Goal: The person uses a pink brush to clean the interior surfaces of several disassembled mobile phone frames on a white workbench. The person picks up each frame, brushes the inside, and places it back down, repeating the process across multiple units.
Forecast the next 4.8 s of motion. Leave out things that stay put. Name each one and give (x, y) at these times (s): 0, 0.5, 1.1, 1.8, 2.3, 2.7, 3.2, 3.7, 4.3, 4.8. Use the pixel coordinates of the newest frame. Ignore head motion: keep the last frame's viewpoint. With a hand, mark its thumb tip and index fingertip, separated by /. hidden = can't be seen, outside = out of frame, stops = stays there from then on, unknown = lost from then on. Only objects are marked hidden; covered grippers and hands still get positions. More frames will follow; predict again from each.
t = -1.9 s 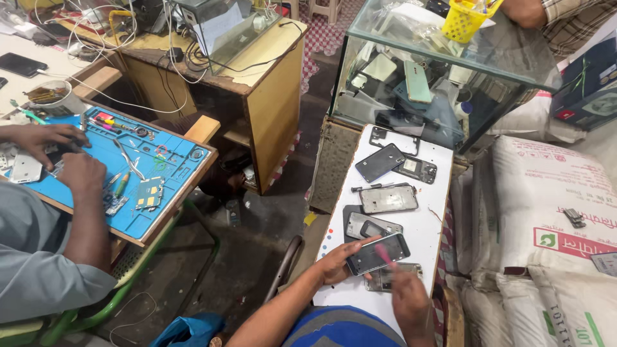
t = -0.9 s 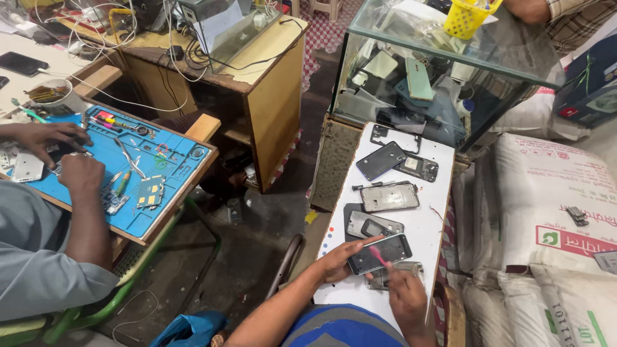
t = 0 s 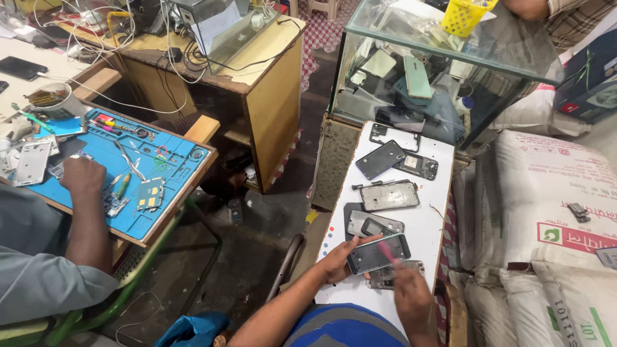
pink toothbrush: (393, 260) (389, 263) (385, 263) (390, 261) (386, 265) (379, 267) (391, 262) (393, 259) (385, 265) (394, 259)
left hand: (355, 235)/(382, 238) (357, 239)/(383, 240) (358, 241)/(382, 239) (356, 242)/(383, 239) (359, 258)/(383, 238) (357, 254)/(386, 239) (347, 250)/(385, 240) (353, 239)/(383, 239) stops

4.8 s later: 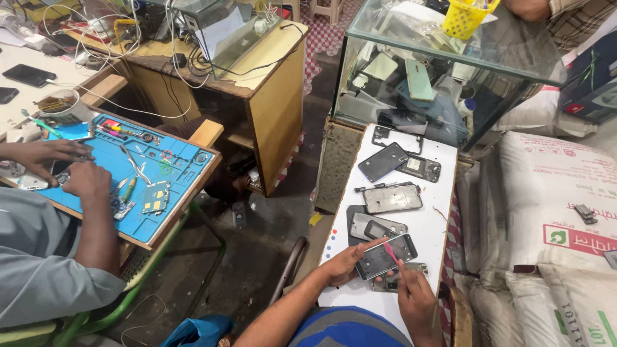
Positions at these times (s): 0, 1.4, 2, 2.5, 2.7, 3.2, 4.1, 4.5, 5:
pink toothbrush: (397, 262) (382, 270) (395, 264) (376, 271) (390, 264) (384, 269) (377, 273) (390, 267) (391, 264)
left hand: (358, 244)/(386, 241) (360, 244)/(385, 246) (359, 244)/(384, 250) (355, 242)/(382, 250) (355, 242)/(379, 248) (358, 243)/(382, 249) (359, 244)/(381, 252) (361, 244)/(381, 249) (361, 243)/(381, 245)
right hand: (400, 277)/(400, 260) (389, 281)/(386, 269) (397, 278)/(396, 272) (384, 284)/(381, 269) (390, 278)/(390, 261) (387, 279)/(386, 271) (386, 284)/(383, 276) (393, 279)/(392, 274) (394, 279)/(392, 264)

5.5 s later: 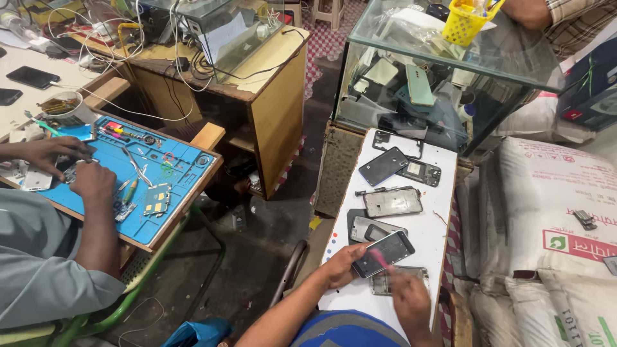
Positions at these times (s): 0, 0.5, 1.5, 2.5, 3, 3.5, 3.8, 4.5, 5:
pink toothbrush: (389, 268) (397, 265) (403, 262) (406, 262) (391, 269) (405, 263) (406, 262) (405, 263) (397, 265)
right hand: (395, 281)/(392, 267) (399, 279)/(397, 263) (401, 278)/(402, 267) (403, 276)/(406, 266) (397, 281)/(396, 270) (403, 277)/(405, 265) (403, 278)/(405, 263) (403, 277)/(406, 263) (402, 279)/(403, 267)

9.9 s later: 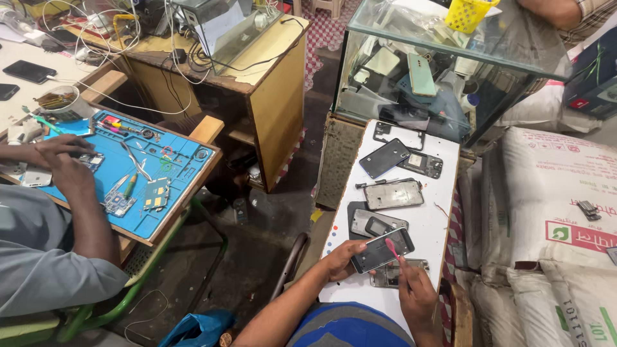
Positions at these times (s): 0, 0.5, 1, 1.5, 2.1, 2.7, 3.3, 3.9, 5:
pink toothbrush: (398, 257) (398, 257) (399, 257) (412, 259) (472, 280) (396, 259) (390, 261) (397, 260) (390, 259)
left hand: (365, 242)/(384, 246) (365, 242)/(385, 246) (365, 242)/(384, 244) (370, 247)/(383, 246) (366, 252)/(369, 249) (367, 250)/(370, 253) (364, 246)/(367, 250) stops
right hand: (400, 273)/(401, 257) (400, 273)/(402, 257) (401, 272)/(402, 256) (411, 274)/(416, 259) (462, 283)/(465, 275) (394, 273)/(394, 258) stops

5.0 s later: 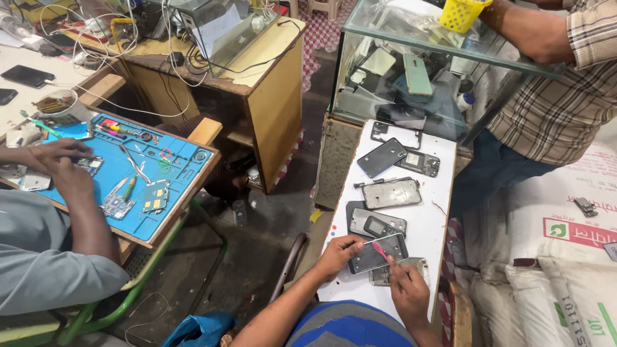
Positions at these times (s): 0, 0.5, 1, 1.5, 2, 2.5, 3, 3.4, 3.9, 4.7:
pink toothbrush: (388, 258) (396, 257) (386, 259) (392, 256) (389, 258) (386, 260) (397, 256) (389, 259) (405, 256) (418, 269)
dark phone frame with light rim: (377, 254) (377, 253) (377, 254) (377, 253) (377, 253) (377, 254) (377, 253) (379, 253) (378, 254) (382, 266)
right hand: (391, 273)/(390, 256) (396, 271)/(397, 254) (390, 272)/(389, 257) (393, 272)/(393, 255) (392, 272)/(390, 257) (389, 272)/(387, 259) (397, 269)/(396, 254) (393, 272)/(391, 257) (403, 268)/(402, 256) (419, 277)/(420, 273)

